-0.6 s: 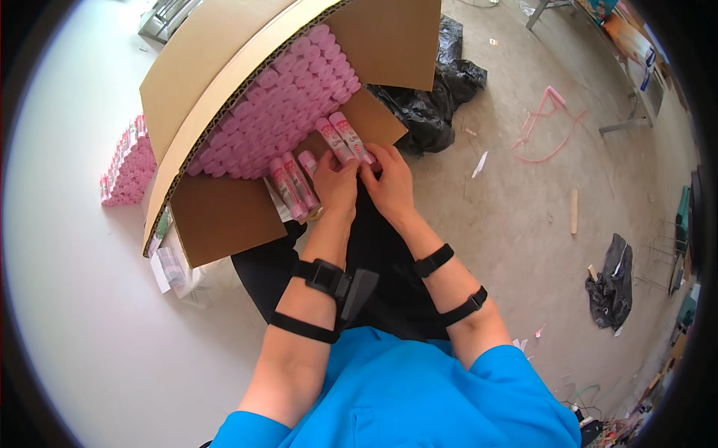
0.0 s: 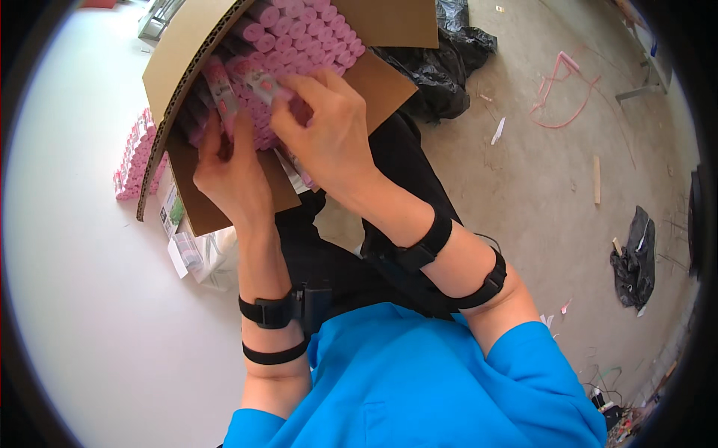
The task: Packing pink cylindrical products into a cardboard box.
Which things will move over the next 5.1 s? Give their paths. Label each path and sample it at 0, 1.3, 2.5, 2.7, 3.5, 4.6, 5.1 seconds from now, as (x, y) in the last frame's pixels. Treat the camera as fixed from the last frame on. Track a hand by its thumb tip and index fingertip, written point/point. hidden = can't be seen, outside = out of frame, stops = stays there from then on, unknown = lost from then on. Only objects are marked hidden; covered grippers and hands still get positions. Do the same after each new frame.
pink cylindrical tube: hidden hidden (322, 141) (282, 133) (206, 120) hidden hidden
pink cylindrical tube: hidden hidden (349, 132) (327, 127) (225, 96) hidden hidden
left hand: (244, 112)/(222, 106) (235, 68)/(211, 61) (286, 178)/(296, 156) (260, 180)/(279, 155) (194, 132)/(201, 119) (243, 141)/(226, 131) (329, 178)/(302, 165)
right hand: (279, 107)/(280, 87) (247, 57)/(254, 48) (373, 148)/(376, 135) (351, 158)/(358, 130) (235, 114)/(233, 94) (305, 94)/(310, 91) (324, 163)/(336, 151)

